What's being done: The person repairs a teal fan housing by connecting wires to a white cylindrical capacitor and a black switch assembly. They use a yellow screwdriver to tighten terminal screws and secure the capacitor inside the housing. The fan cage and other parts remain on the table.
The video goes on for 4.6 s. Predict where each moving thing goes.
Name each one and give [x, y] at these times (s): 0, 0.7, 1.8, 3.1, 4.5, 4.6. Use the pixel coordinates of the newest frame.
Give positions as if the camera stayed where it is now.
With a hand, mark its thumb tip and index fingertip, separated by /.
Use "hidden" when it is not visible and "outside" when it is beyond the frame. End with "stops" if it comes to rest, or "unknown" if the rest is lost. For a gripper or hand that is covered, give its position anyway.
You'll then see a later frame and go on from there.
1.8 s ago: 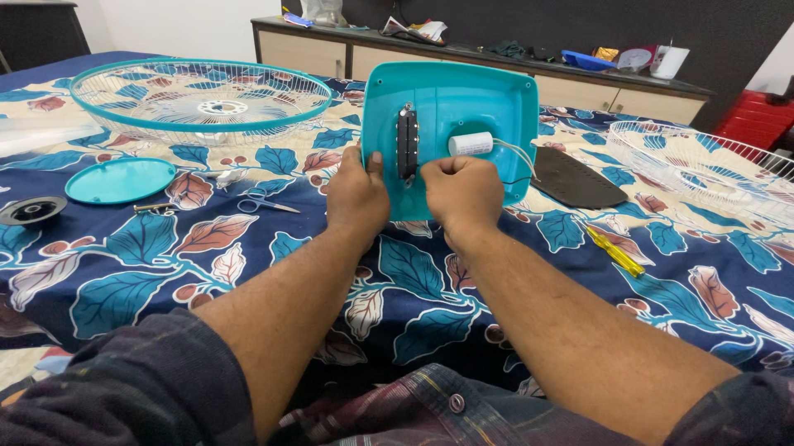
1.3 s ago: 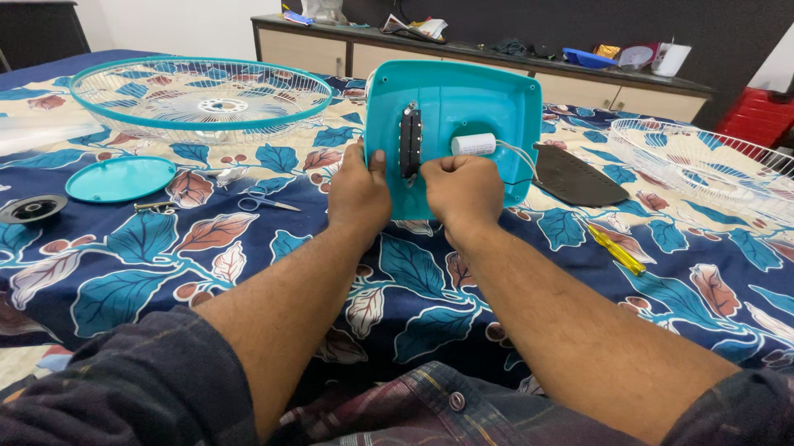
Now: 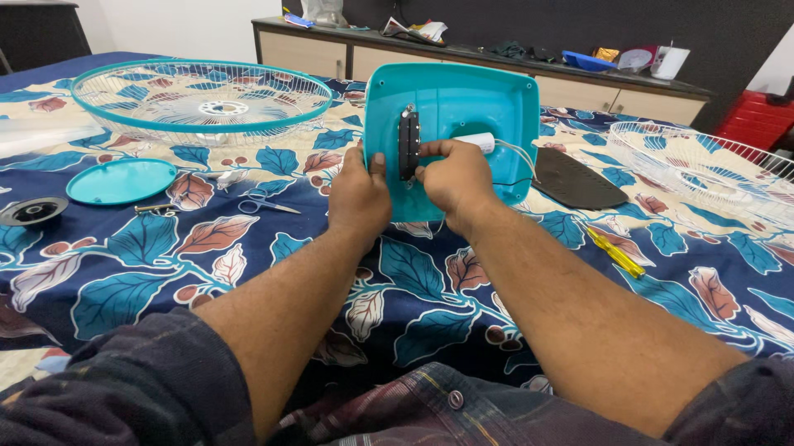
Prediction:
thin black wire: [509, 183] [509, 188] [505, 192] [491, 196] stops
left hand: [379, 154]/[371, 157] [379, 154]/[370, 155] [382, 155]/[369, 153] [440, 205]/[421, 199] [451, 189]/[437, 192] [457, 190]/[441, 191]
right hand: [417, 172]/[416, 154] [415, 172]/[420, 172] [420, 168]/[422, 173] [557, 165]/[529, 188] [456, 190]/[454, 186] [456, 190]/[454, 182]

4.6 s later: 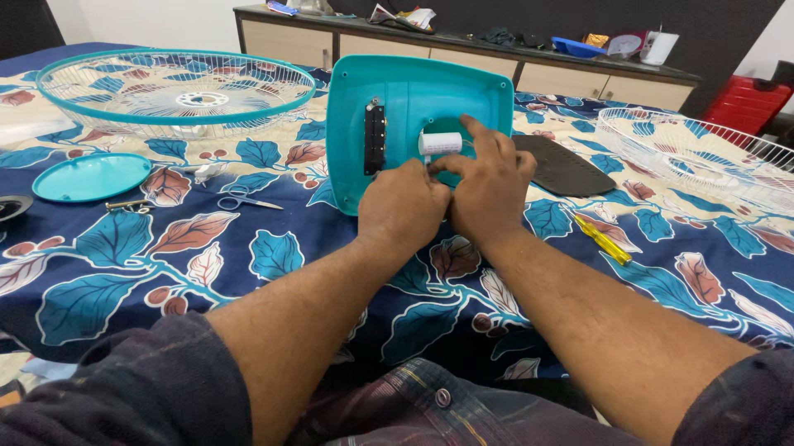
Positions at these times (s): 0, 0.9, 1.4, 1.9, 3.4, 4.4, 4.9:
white cylindrical capacitor: [440, 144] [440, 144] [440, 144] [440, 144] [426, 138] stops
bunch of thin colored wires: [431, 172] [434, 175] [430, 164] [429, 161] [425, 158] [409, 183] [408, 180]
left hand: [437, 181]/[422, 182] [428, 193]/[414, 208] [431, 174]/[427, 197] [422, 169]/[423, 186] [432, 170]/[438, 187] [396, 219]/[387, 207] [404, 214]/[400, 199]
right hand: [438, 181]/[435, 173] [457, 175]/[459, 158] [445, 168]/[446, 183] [424, 168]/[419, 178] [433, 147]/[430, 161] [414, 184]/[412, 195] [410, 193]/[408, 197]

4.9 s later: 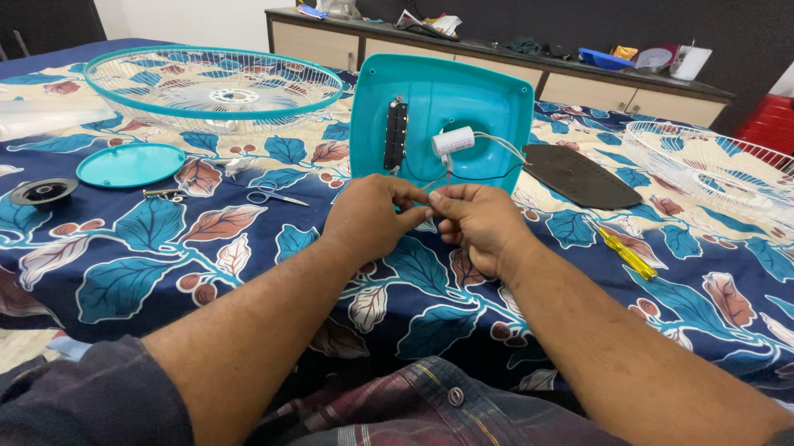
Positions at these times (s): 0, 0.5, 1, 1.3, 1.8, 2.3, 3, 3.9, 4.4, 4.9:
left hand: [430, 215]/[426, 201] [423, 210]/[417, 207] [429, 213]/[422, 211] [421, 202]/[418, 209] [429, 210]/[415, 218] [413, 193]/[414, 212] [419, 195]/[406, 212] [412, 188]/[409, 212] [425, 202]/[415, 205] [423, 198]/[411, 211]

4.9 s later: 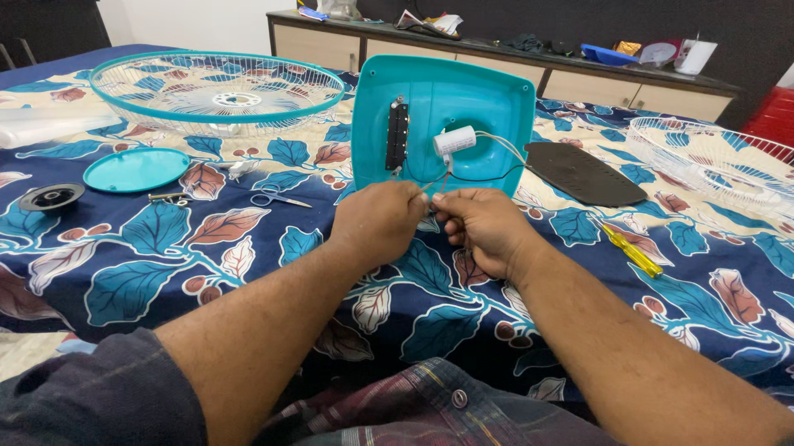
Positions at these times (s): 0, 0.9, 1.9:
left hand: [425, 197]/[413, 210] [422, 188]/[413, 208] [264, 193]/[264, 182]
right hand: [439, 197]/[439, 210] [438, 197]/[438, 210] [434, 199]/[440, 187]

